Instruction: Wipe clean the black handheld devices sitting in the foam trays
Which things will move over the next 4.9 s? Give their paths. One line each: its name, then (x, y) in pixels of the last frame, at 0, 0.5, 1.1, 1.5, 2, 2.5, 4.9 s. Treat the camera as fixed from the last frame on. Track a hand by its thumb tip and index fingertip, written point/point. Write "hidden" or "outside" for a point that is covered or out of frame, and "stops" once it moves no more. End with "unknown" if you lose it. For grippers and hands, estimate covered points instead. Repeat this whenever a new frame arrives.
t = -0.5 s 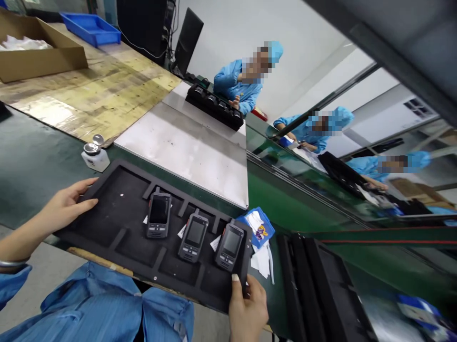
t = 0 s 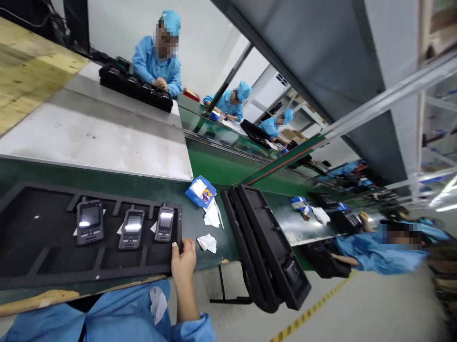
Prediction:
black foam tray: (86, 236) (94, 241) stops
white cleaning wipe: (207, 243) (207, 243) (207, 243) (207, 243) (207, 243) (206, 242) (148, 261)
small folded white wipe: hidden hidden (194, 230) (170, 225) (197, 226) stops
right hand: (178, 242)/(179, 237) (207, 246)/(210, 240) (200, 236)/(197, 233) (179, 227)/(173, 226) (216, 233)/(213, 229) (211, 244)/(206, 243) (149, 267)/(144, 271)

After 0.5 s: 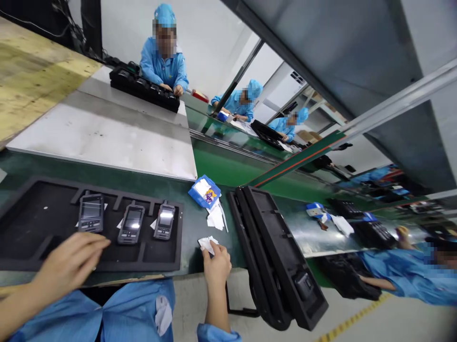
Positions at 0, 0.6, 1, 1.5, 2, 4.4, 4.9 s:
white cleaning wipe: (208, 244) (208, 244) (208, 244) (208, 244) (207, 246) (145, 259) (126, 255)
small folded white wipe: hidden (195, 232) (170, 224) (199, 228) stops
left hand: (94, 254)/(108, 245) (148, 273)/(165, 248) (152, 274)/(163, 248) (155, 272)/(161, 250) (150, 269)/(162, 254) unknown
right hand: (208, 249)/(211, 243) (200, 237)/(196, 234) (177, 226)/(172, 226) (218, 235)/(215, 231) (211, 247)/(206, 245) (142, 264)/(138, 268) (122, 267)/(117, 267)

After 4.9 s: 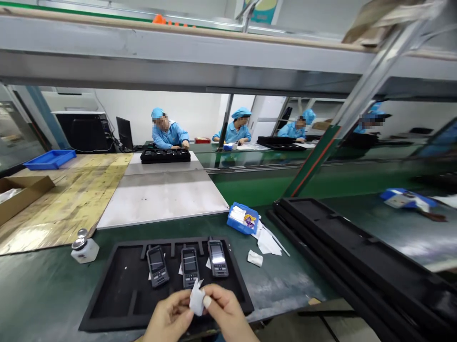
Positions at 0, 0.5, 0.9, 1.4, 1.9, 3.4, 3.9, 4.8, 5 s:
white cleaning wipe: (197, 298) (188, 300) (177, 299) (142, 282) (72, 245) (147, 275) (149, 251) (158, 262) (159, 246)
left hand: (192, 307)/(195, 289) (188, 291)/(193, 308) (174, 290)/(180, 281) (131, 297)/(136, 282) (110, 310)/(117, 302) (166, 302)/(166, 287) (161, 299)/(166, 290) stops
right hand: (202, 296)/(198, 301) (197, 298)/(195, 288) (183, 299)/(179, 298) (145, 281)/(142, 284) (80, 243)/(77, 247) (156, 263)/(152, 268) (158, 256)/(154, 260) (160, 258)/(157, 261) (170, 252)/(166, 254)

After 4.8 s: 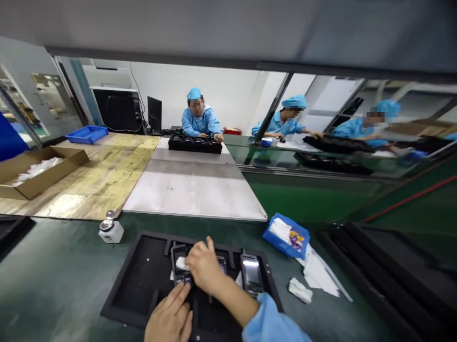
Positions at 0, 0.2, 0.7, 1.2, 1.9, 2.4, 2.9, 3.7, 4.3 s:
white cleaning wipe: (181, 263) (185, 246) (217, 256) (221, 280) (221, 260) (218, 283) (206, 271) (202, 262) (269, 274)
left hand: (186, 307)/(191, 305) (185, 308)/(192, 301) (227, 339)/(227, 315) (224, 340)/(225, 322) (226, 341)/(223, 326) (225, 334)/(222, 324) (223, 334)/(222, 327) (223, 333)/(218, 327) outside/(261, 326)
right hand: (184, 259)/(181, 262) (196, 256)/(191, 256) (224, 266)/(218, 268) (223, 272)/(217, 275) (225, 267)/(219, 270) (223, 275)/(218, 278) (221, 273)/(215, 276) (218, 269)/(212, 273) (270, 275)/(262, 275)

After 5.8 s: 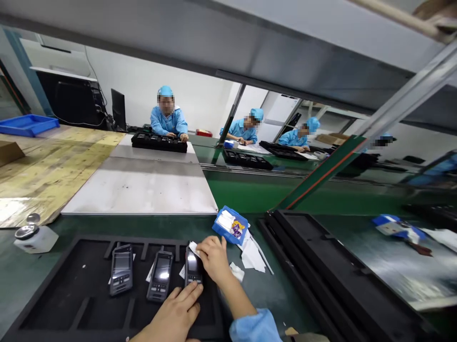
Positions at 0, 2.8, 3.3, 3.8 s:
black foam tray: (121, 290) hidden (229, 185) (232, 186)
black handheld device: (121, 269) hidden (226, 180) (228, 183)
black handheld device: (160, 276) hidden (241, 179) (242, 183)
black handheld device: (193, 268) hidden (253, 177) (254, 182)

